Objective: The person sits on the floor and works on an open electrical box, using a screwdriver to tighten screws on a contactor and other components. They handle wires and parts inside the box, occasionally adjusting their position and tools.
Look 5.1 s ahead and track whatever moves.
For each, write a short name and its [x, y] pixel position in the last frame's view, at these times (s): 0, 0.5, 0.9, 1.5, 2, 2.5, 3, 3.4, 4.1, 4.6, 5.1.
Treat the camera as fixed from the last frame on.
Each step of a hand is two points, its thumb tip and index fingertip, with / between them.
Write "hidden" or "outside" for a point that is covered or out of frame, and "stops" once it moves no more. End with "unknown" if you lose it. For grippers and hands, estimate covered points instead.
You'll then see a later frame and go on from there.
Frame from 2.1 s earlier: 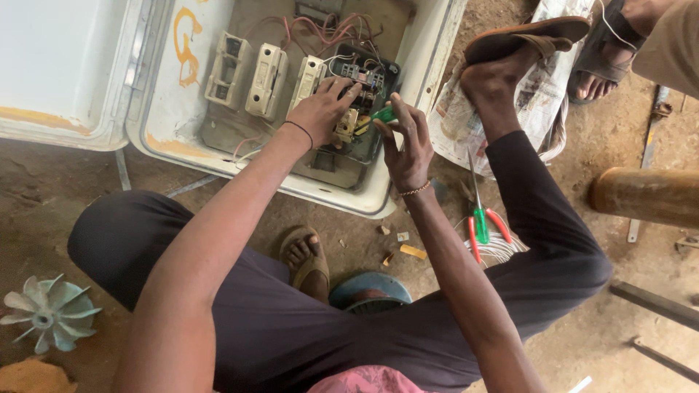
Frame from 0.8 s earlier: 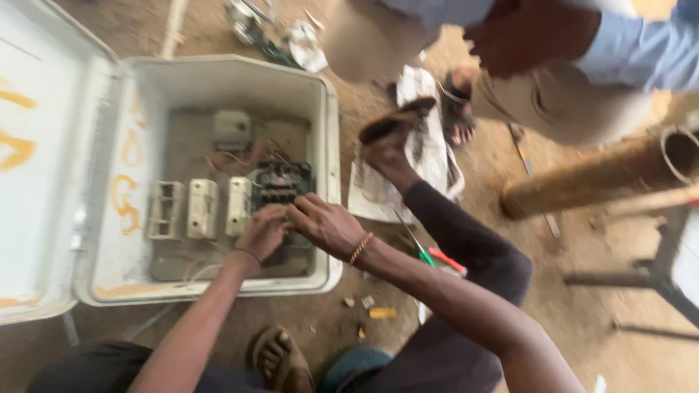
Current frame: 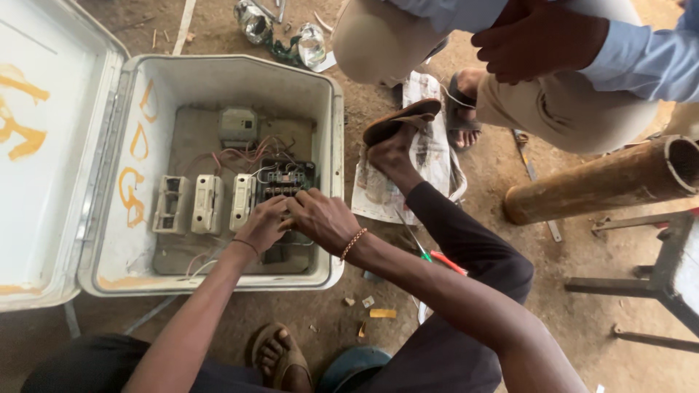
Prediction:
left hand: [291, 222]/[291, 209] [302, 219]/[299, 203] [304, 219]/[299, 202] [304, 219]/[299, 203] [304, 221]/[301, 202] [295, 220]/[290, 213] [292, 223]/[295, 213] [284, 236]/[283, 210] [290, 233]/[293, 215] [290, 226]/[293, 218] [292, 226]/[293, 218]
right hand: [286, 226]/[302, 208] [305, 217]/[308, 206] [322, 210]/[301, 198] [323, 211]/[295, 200] [321, 209]/[295, 201] [291, 218]/[303, 201] [306, 225]/[289, 210] [305, 223]/[288, 211] [274, 232]/[317, 226] [286, 226]/[285, 205] [294, 224]/[295, 205]

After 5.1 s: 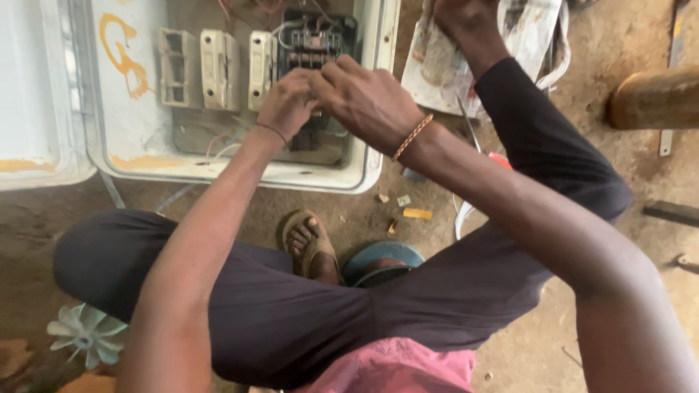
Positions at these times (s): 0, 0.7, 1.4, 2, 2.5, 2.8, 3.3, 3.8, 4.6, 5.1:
green-handled screwdriver: hidden hidden hidden hidden [328, 94] [333, 85] [419, 126] [434, 130] [346, 67] [354, 56]
left hand: [324, 103]/[325, 93] [315, 96]/[326, 87] [317, 98]/[328, 97] [321, 103]/[328, 99] [319, 103]/[326, 90] [312, 117]/[317, 65] [310, 116]/[310, 59] [306, 119]/[309, 60] [325, 117]/[320, 63] [344, 80]/[346, 64]
right hand: [322, 105]/[324, 79] [334, 96]/[325, 80] [331, 107]/[333, 80] [341, 111]/[328, 94] [339, 113]/[315, 88] [330, 98]/[345, 80] [479, 139]/[482, 132] [489, 151]/[489, 143] [378, 66]/[359, 42] [388, 57]/[362, 36]

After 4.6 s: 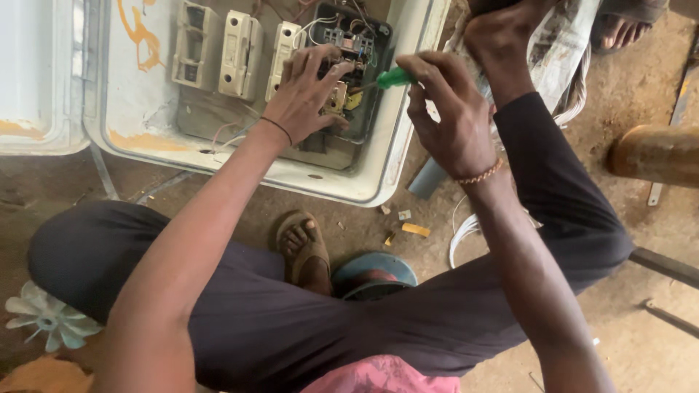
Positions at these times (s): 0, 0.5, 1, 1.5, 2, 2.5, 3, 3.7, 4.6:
green-handled screwdriver: [384, 81] [393, 70] [392, 70] [395, 70] [394, 73] [397, 74] [388, 71] [370, 81] [376, 58]
left hand: [341, 121]/[348, 66] [369, 88]/[374, 72] [362, 81]/[368, 71] [361, 86]/[370, 73] [362, 85]/[370, 73] [363, 84]/[370, 75] [352, 85]/[365, 75] [349, 86]/[367, 69] [362, 78]/[363, 69]
right hand: [416, 85]/[404, 59] [427, 76]/[407, 53] [424, 68]/[408, 51] [427, 73]/[412, 49] [424, 83]/[410, 57] [424, 82]/[410, 59] [400, 83]/[396, 51] [389, 93]/[375, 70] [375, 69]/[395, 43]

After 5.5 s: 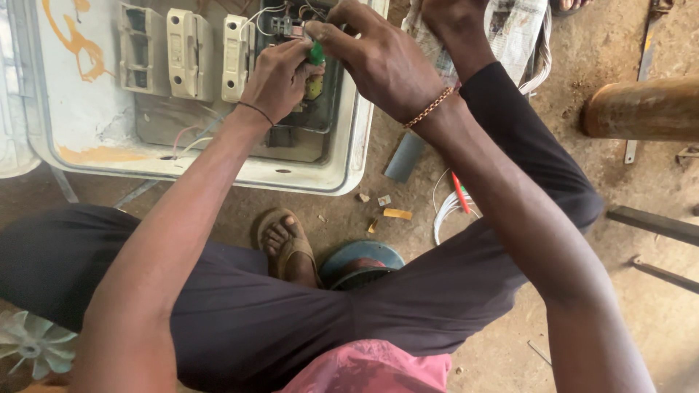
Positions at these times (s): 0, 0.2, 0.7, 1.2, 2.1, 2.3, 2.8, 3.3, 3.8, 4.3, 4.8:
green-handled screwdriver: [316, 52] [315, 54] [331, 49] [336, 56] [315, 56] [355, 45] [425, 141] [383, 122] [387, 130] [390, 136] [392, 140]
white electrical box with hinged lid: [205, 61] [205, 61] [205, 61] [205, 61] [205, 61] [205, 61] [205, 61] [216, 63] [206, 70] [215, 73] [211, 78]
left hand: [319, 65]/[313, 56] [318, 65]/[315, 57] [313, 93]/[313, 49] [292, 114]/[293, 41] [288, 113]/[295, 44] [287, 113]/[296, 45] [288, 115]/[290, 45] [289, 118]/[296, 50] [273, 91]/[286, 24] [270, 79]/[266, 14] [273, 81]/[244, 32]
right hand: [331, 49]/[313, 27] [330, 48]/[316, 29] [345, 51]/[341, 28] [352, 74]/[340, 59] [324, 63]/[327, 49] [372, 51]/[374, 41] [428, 156]/[435, 141] [382, 122]/[377, 104] [417, 130]/[424, 120] [410, 167]/[434, 147] [375, 159]/[391, 142]

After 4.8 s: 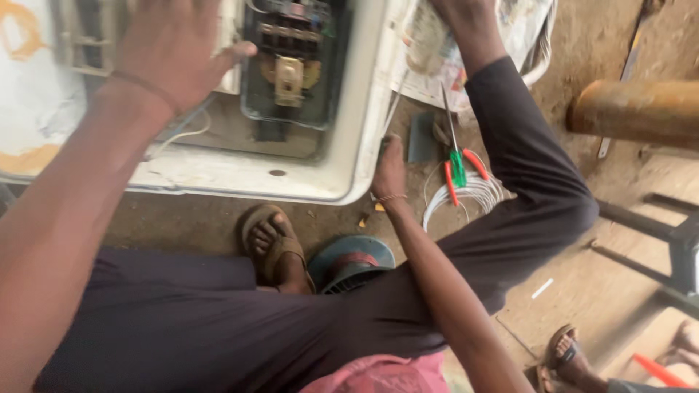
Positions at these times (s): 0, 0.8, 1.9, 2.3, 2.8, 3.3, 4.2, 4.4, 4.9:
green-handled screwdriver: [387, 131] [516, 95] [282, 36] [287, 33] [286, 32] [287, 27] [298, 33] [299, 33] [323, 36]
white electrical box with hinged lid: [197, 66] [236, 49] [271, 26] [269, 28] [269, 25] [268, 24] stops
left hand: [268, 67]/[231, 3] [344, 163]/[339, 159] outside outside outside outside outside outside outside
right hand: [368, 150]/[386, 132] [526, 123]/[536, 106] [312, 48]/[285, 38] [313, 43]/[290, 38] [311, 43]/[290, 33] [313, 38]/[291, 29] [321, 41]/[305, 36] [323, 44]/[306, 36] [355, 41]/[339, 33]

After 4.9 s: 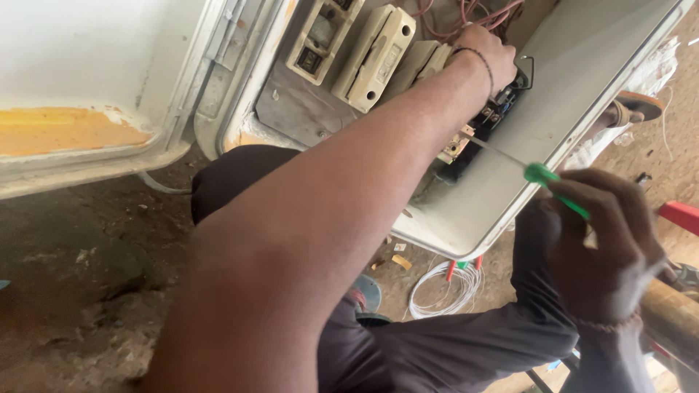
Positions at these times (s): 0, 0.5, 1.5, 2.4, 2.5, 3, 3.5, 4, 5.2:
green-handled screwdriver: [532, 171] [639, 218] [638, 363] [629, 373] [628, 376] [582, 327] [570, 301] [574, 325] [576, 367]
white electrical box with hinged lid: [415, 85] [433, 81] [469, 106] stops
small metal screw: hidden [505, 129] [592, 255] [590, 276] [584, 282] [575, 274] [601, 266] [576, 275] [552, 295]
left hand: [488, 74]/[491, 70] [482, 124]/[509, 125] [585, 247]/[617, 249] [572, 268]/[609, 281] [567, 269]/[606, 285] [549, 258]/[616, 261] [585, 266]/[610, 256] [574, 283]/[590, 272] [544, 303]/[555, 300]
right hand: [555, 191]/[559, 186] [615, 253]/[634, 251] outside outside outside [603, 364]/[613, 357] [589, 338]/[601, 330] [590, 362]/[600, 356] [578, 387]/outside

